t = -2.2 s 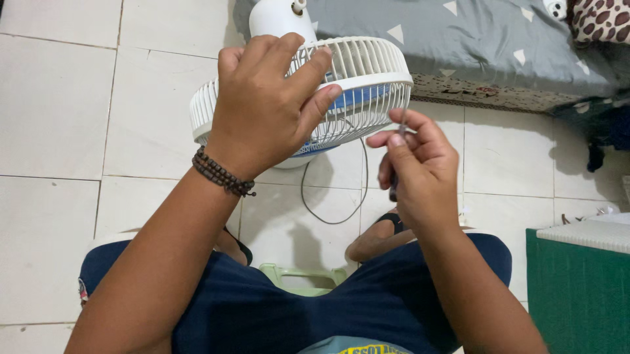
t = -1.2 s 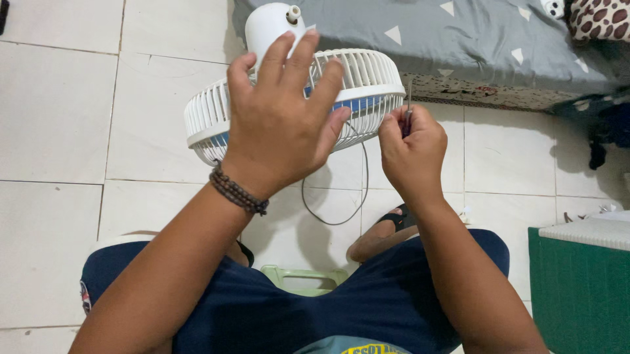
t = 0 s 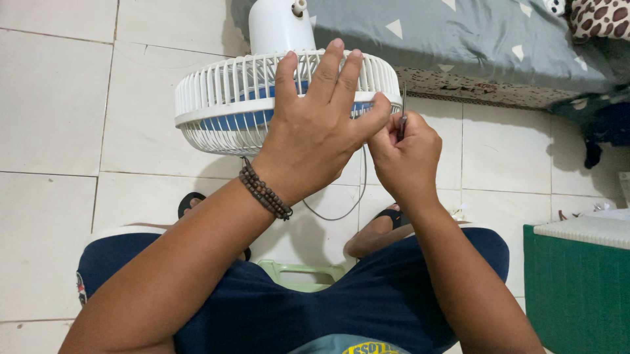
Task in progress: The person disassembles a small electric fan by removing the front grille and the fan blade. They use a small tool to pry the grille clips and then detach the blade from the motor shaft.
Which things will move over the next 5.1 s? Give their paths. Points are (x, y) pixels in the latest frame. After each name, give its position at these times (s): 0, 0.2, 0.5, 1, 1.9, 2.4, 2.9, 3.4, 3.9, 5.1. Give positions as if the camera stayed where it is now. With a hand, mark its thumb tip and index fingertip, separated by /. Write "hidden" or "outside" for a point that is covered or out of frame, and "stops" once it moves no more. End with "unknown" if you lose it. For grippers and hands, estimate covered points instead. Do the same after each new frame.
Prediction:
small screwdriver: (402, 125) (402, 127) (403, 125) (396, 130) (396, 130) (412, 131) (399, 124) (398, 122) (394, 118) (373, 95)
white wire front grille: (281, 134) (280, 133) (282, 133) (283, 130) (283, 136) (285, 136) (281, 134) (281, 135) (283, 132) (311, 132)
left hand: (355, 124)/(374, 93) (356, 120)/(374, 103) (358, 131)/(367, 100) (364, 135)/(373, 108) (363, 130)/(375, 111) (363, 129)/(366, 119) (363, 128)/(364, 126) (363, 128)/(362, 127) (359, 130)/(359, 133) (335, 112)/(335, 57)
right hand: (376, 121)/(386, 135) (376, 121)/(386, 136) (380, 123)/(386, 133) (373, 123)/(381, 136) (372, 128)/(378, 137) (410, 137)/(410, 116) (400, 135)/(399, 116) (401, 135)/(400, 116) (397, 134)/(396, 110) (391, 97)/(400, 107)

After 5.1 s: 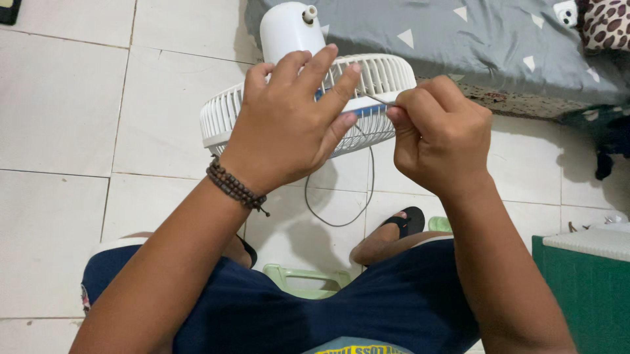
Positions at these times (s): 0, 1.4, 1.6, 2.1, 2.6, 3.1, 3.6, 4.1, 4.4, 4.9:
small screwdriver: (386, 104) hidden hidden (418, 100) (399, 101) (360, 112) (409, 110) (407, 110) (403, 109) (397, 107)
left hand: (350, 120)/(351, 68) (339, 117)/(346, 75) (341, 119)/(348, 81) (340, 115)/(348, 77) (339, 113)/(346, 76) (343, 111)/(352, 72) (342, 110)/(347, 75) (349, 125)/(355, 74) (351, 128)/(355, 78) (350, 114)/(358, 75)
right hand: (403, 107)/(412, 117) (417, 121)/(415, 102) (414, 123)/(413, 98) (424, 108)/(420, 94) (412, 107)/(409, 111) (369, 113)/(380, 128) (410, 114)/(411, 113) (407, 120)/(407, 102) (405, 118)/(407, 104) (410, 107)/(411, 109)

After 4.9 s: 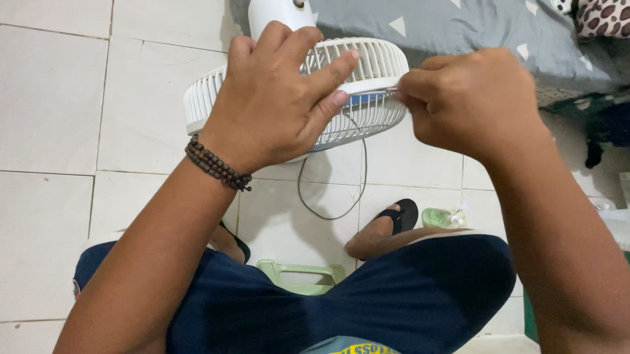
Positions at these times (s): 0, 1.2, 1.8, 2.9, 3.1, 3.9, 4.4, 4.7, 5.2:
small screwdriver: (392, 90) (348, 101) (326, 107) (350, 107) (356, 110) (370, 105) (371, 102) (376, 100) (375, 97)
white electric fan with blue blade: (295, 76) (287, 83) (284, 85) (280, 87) (285, 85) (288, 84) (286, 85) stops
white wire front grille: (315, 130) (304, 138) (302, 140) (298, 137) (303, 137) stops
left hand: (344, 98)/(352, 56) (316, 113)/(334, 66) (315, 109)/(333, 65) (297, 97)/(318, 53) (306, 104)/(319, 52) stops
right hand: (405, 91)/(407, 93) (348, 103)/(389, 102) (333, 103)/(366, 106) (354, 109)/(361, 109) (365, 111)/(362, 104) (378, 107)/(376, 103) (386, 109)/(385, 105) (396, 111)/(388, 100) (399, 117)/(386, 90)

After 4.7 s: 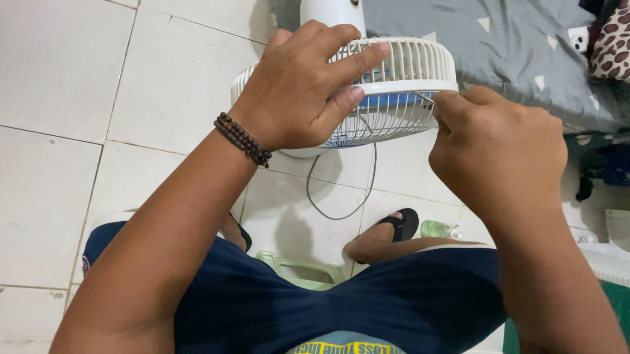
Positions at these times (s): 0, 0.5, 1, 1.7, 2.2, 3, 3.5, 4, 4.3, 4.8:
small screwdriver: (430, 101) (424, 99) (435, 98) (439, 94) (455, 99) (451, 100) (453, 91) (413, 101) (364, 118) (339, 121)
white electric fan with blue blade: (343, 73) (341, 74) (347, 72) (342, 74) (348, 74) (347, 73) (350, 72) (346, 76) (347, 82) (342, 86)
white wire front grille: (350, 125) (351, 127) (355, 125) (352, 126) (356, 128) (355, 127) (360, 127) (357, 130) (350, 137) (339, 140)
left hand: (357, 95)/(383, 48) (362, 93)/(382, 47) (366, 105)/(379, 54) (365, 100)/(382, 51) (365, 102)/(379, 55) (361, 106)/(376, 61) (366, 105)/(385, 60) (361, 102)/(387, 59) (358, 99)/(390, 66) (340, 98)/(373, 69)
right hand: (449, 114)/(442, 103) (445, 122)/(436, 94) (451, 128)/(449, 100) (471, 118)/(458, 104) (464, 113)/(462, 111) (466, 125)/(462, 115) (485, 109)/(465, 94) (447, 112)/(436, 111) (402, 123)/(398, 126) (379, 118)/(388, 129)

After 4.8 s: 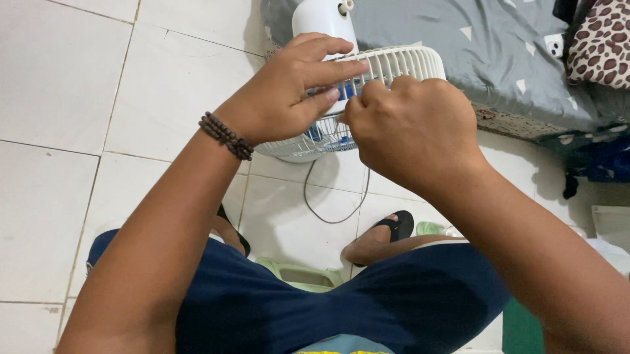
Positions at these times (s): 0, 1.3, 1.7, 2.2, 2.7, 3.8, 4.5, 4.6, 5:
small screwdriver: (337, 116) (356, 177) (318, 193) (295, 196) (420, 132) (401, 152) (399, 132) (404, 121) (419, 120)
white electric fan with blue blade: (338, 84) (341, 84) (338, 84) (343, 79) (343, 75) (334, 74) stops
white wire front grille: (337, 135) (355, 129) (351, 132) (356, 129) (355, 129) (348, 137) (345, 139) (348, 133) (341, 136)
left hand: (336, 95)/(366, 66) (345, 110)/(362, 65) (344, 113)/(362, 67) (348, 135)/(371, 59) (341, 152)/(368, 57) (334, 147)/(354, 53) (306, 100)/(355, 42) (316, 92)/(359, 50) (366, 134)/(370, 108)
right hand: (374, 112)/(382, 122) (316, 155)/(322, 144) (287, 172)/(297, 163) (310, 214)/(311, 209) (391, 140)/(404, 97) (380, 149)/(397, 117) (385, 159)/(402, 126) (386, 153)/(403, 114) (374, 149)/(411, 106)

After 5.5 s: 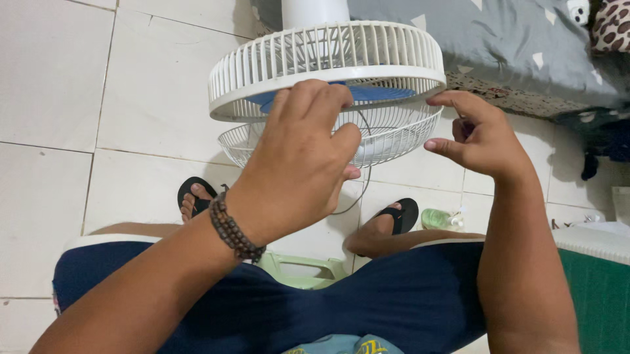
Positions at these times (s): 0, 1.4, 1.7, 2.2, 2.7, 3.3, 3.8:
small screwdriver: (467, 126) (454, 118) (441, 129) (434, 129) (435, 131) (433, 132) (428, 134)
left hand: (356, 172)/(345, 147) (325, 111)/(288, 115) (338, 158)/(313, 140) (331, 173)/(301, 132) (324, 170)/(310, 127) (325, 169)/(307, 124) (322, 171)/(294, 142)
right hand: (424, 145)/(428, 104) (415, 131)/(423, 109) (402, 154)/(419, 110) (396, 159)/(417, 126) (391, 158)/(421, 129) (390, 154)/(414, 120) (389, 149)/(398, 111)

